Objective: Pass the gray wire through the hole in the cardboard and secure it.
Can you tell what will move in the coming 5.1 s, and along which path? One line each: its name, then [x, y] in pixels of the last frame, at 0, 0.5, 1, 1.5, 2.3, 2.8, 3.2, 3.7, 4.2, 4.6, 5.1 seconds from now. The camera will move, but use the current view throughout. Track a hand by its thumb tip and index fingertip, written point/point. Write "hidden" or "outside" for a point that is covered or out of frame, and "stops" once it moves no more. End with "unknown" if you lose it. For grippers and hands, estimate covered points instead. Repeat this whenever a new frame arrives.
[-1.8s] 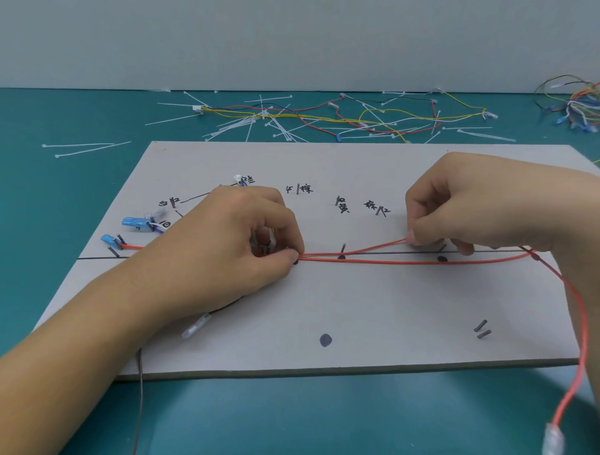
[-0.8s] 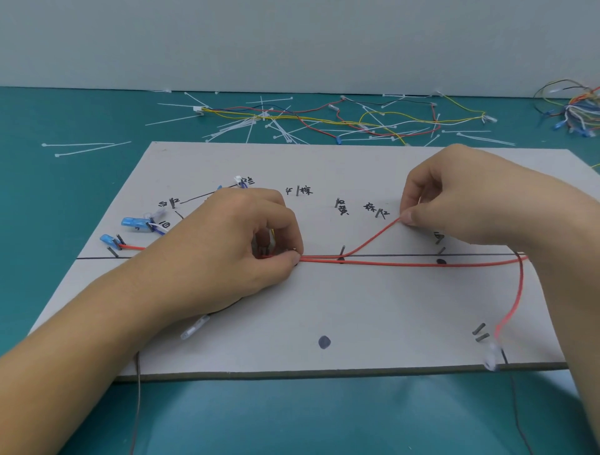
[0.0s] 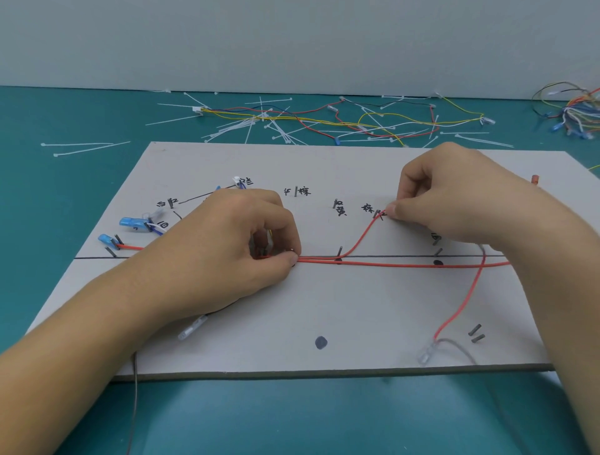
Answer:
white cardboard wiring board: [342, 274] [342, 274] [342, 274] [342, 274] [342, 274] [342, 274] [342, 274] [352, 270] [303, 256] [346, 265] [346, 265]
red wire with gray end leads: [373, 223] [378, 225] [393, 244] [393, 253] [392, 257] [393, 257] [393, 255] [384, 254] [294, 240] [344, 241] [369, 238]
left hand: [290, 259]/[295, 266] [295, 259]/[293, 257] [291, 256]/[295, 263] [291, 257]/[294, 263] [255, 253]/[254, 227] [291, 261]/[287, 240] [336, 255]/[342, 253] [324, 249]/[323, 258] [236, 238]/[248, 230] [313, 233]/[323, 240] [325, 239]/[330, 243]
right hand: [385, 206]/[407, 214] [388, 211]/[407, 214] [437, 238]/[435, 238] [441, 259]/[441, 250] [436, 258]/[433, 249] [437, 256]/[437, 249] [436, 253]/[424, 246] [426, 250]/[416, 247] [333, 239]/[340, 240] [379, 236]/[368, 243] [411, 235]/[412, 229]

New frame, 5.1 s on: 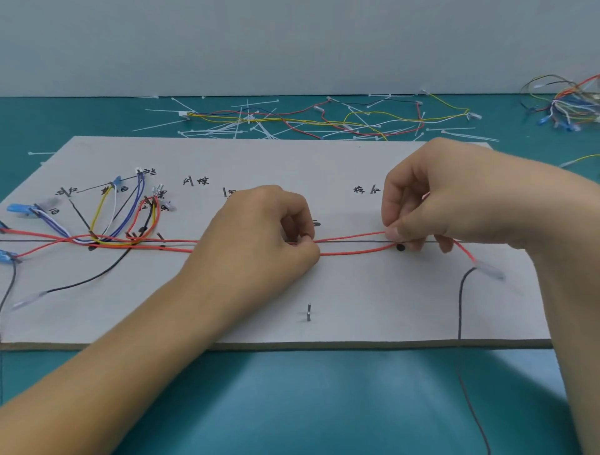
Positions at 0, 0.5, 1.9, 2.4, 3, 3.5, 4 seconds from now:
white cardboard wiring board: [323, 263] [323, 263] [270, 290] [276, 304] stops
red wire with gray end leads: [347, 236] [348, 241] [300, 259] [344, 245] [334, 222] [312, 224] [311, 234]
left hand: [303, 239]/[308, 242] [300, 238]/[304, 246] [280, 248]/[279, 238] [320, 253]/[314, 255] [324, 249]/[297, 254] [329, 249]/[279, 200] [292, 271]/[281, 259]
right hand: [389, 232]/[388, 226] [406, 237]/[406, 243] [329, 255]/[332, 255] [369, 241]/[373, 241] [358, 195]/[352, 192] [307, 186]/[316, 184] [304, 191]/[309, 182]

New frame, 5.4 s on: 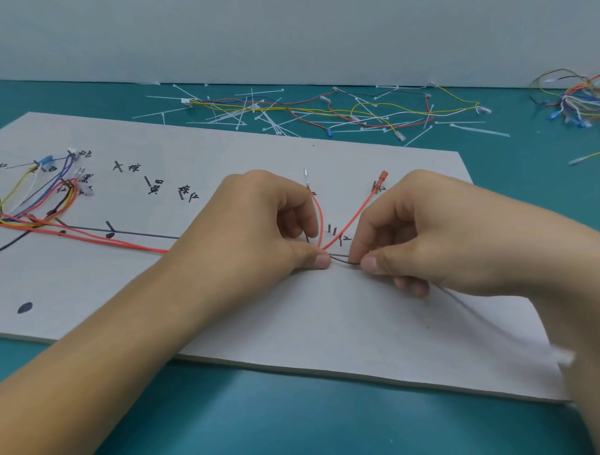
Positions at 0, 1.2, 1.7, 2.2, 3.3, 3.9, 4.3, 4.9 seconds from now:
red wire with gray end leads: [322, 239] [321, 246] [321, 245] [321, 244] [319, 244] [320, 242] [336, 259] [346, 253]
left hand: [330, 263]/[313, 241] [321, 251]/[321, 193] [317, 240]/[316, 168] [314, 243]/[311, 162] [313, 237]/[317, 188] [321, 249]/[323, 219] [321, 253]/[323, 257] [322, 253]/[323, 257]
right hand: [363, 258]/[356, 263] [377, 281]/[370, 285] [372, 278]/[365, 283] [369, 277]/[362, 281] [366, 276]/[356, 279] [367, 284]/[356, 282] [392, 284]/[385, 277] [446, 245]/[426, 245]

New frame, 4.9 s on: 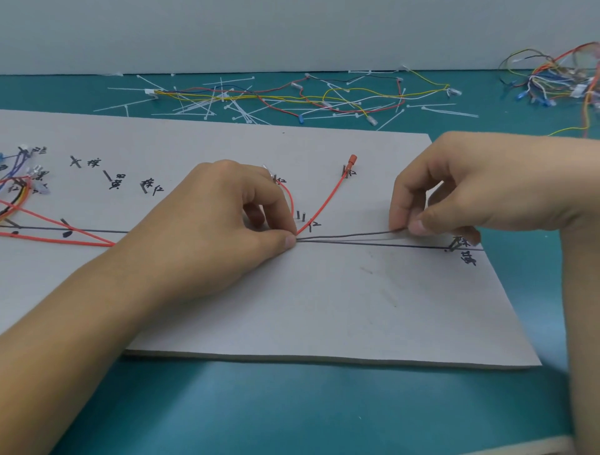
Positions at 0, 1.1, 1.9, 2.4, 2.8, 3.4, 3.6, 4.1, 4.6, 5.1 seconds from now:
red wire with gray end leads: [314, 238] [311, 240] [312, 238] [312, 238] [313, 238] [312, 239] [311, 238] [311, 237] [311, 240] [289, 225]
left hand: [291, 240]/[290, 243] [290, 237]/[288, 240] [292, 237]/[287, 237] [293, 236]/[291, 234] [292, 236]/[288, 237] [292, 237]/[289, 239] [293, 237]/[289, 234] [290, 237]/[285, 240] [290, 238]/[285, 241] [295, 250]/[284, 228]
right hand: [412, 225]/[392, 226] [411, 226]/[403, 235] [409, 222]/[402, 230] [412, 233]/[404, 240] [411, 233]/[412, 242] [445, 242]/[439, 238] [449, 244]/[449, 241] [451, 261]/[451, 243] [421, 243]/[410, 233] [337, 213]/[325, 209]

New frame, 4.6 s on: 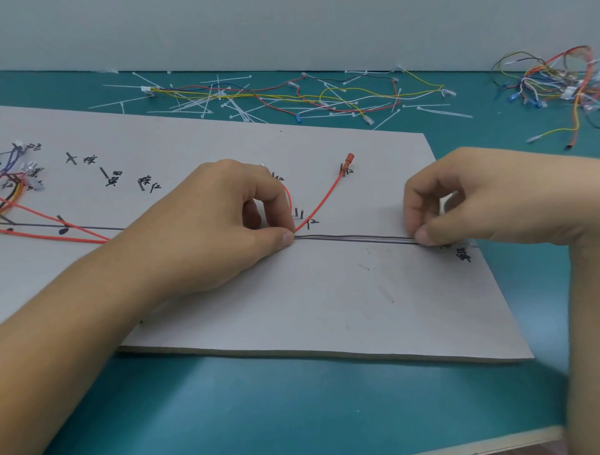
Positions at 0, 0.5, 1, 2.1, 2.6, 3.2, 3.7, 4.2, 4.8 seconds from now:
red wire with gray end leads: [309, 236] [288, 221] [243, 243] [314, 248] [229, 241] [228, 256] [227, 255] [233, 253] [234, 244]
left hand: [289, 235]/[284, 238] [294, 247]/[283, 224] [240, 208]/[237, 192] [171, 172]/[182, 164] [163, 209]/[175, 196] [133, 228]/[165, 233] [137, 232]/[161, 223] [156, 254]/[166, 237] [176, 262]/[168, 209]
right hand: [418, 239]/[406, 230] [335, 210]/[323, 207] [297, 205]/[295, 200] [401, 191]/[389, 179] [250, 261]/[248, 257] [251, 267]/[249, 273] [252, 263]/[251, 269] [261, 258]/[262, 262] [255, 235]/[261, 230]

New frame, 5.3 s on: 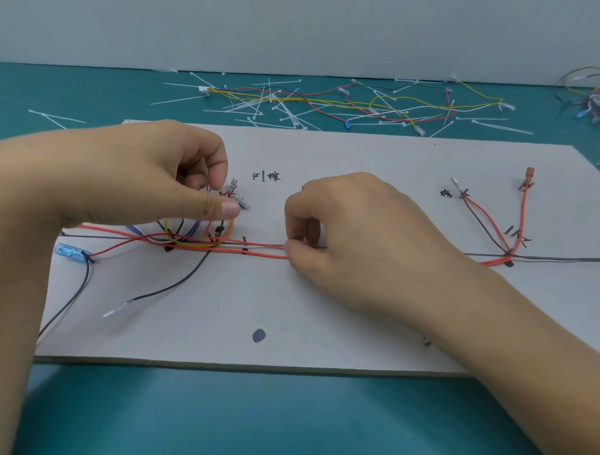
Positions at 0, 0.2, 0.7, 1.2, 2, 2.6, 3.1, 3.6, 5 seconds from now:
white cardboard wiring board: [300, 286] [300, 286] [296, 291] [384, 273] [386, 274] [371, 272] [365, 279] stops
red wire with gray end leads: [277, 245] [276, 244] [275, 245] [382, 250] [386, 249] [349, 248] [345, 244] [320, 239] [312, 244]
left hand: [242, 200]/[220, 187] [234, 178]/[216, 165] [235, 214]/[240, 194] [326, 217]/[317, 209] [189, 292]/[190, 276] [137, 262]/[154, 251] [183, 264]/[204, 233] [285, 236]/[282, 231] [290, 229]/[285, 211]
right hand: [296, 234]/[304, 241] [298, 233]/[308, 240] [306, 237]/[316, 240] [409, 236]/[414, 238] [404, 231]/[403, 242] [379, 228]/[378, 242] [368, 230]/[375, 241] [327, 242]/[347, 237] [331, 236]/[335, 241]

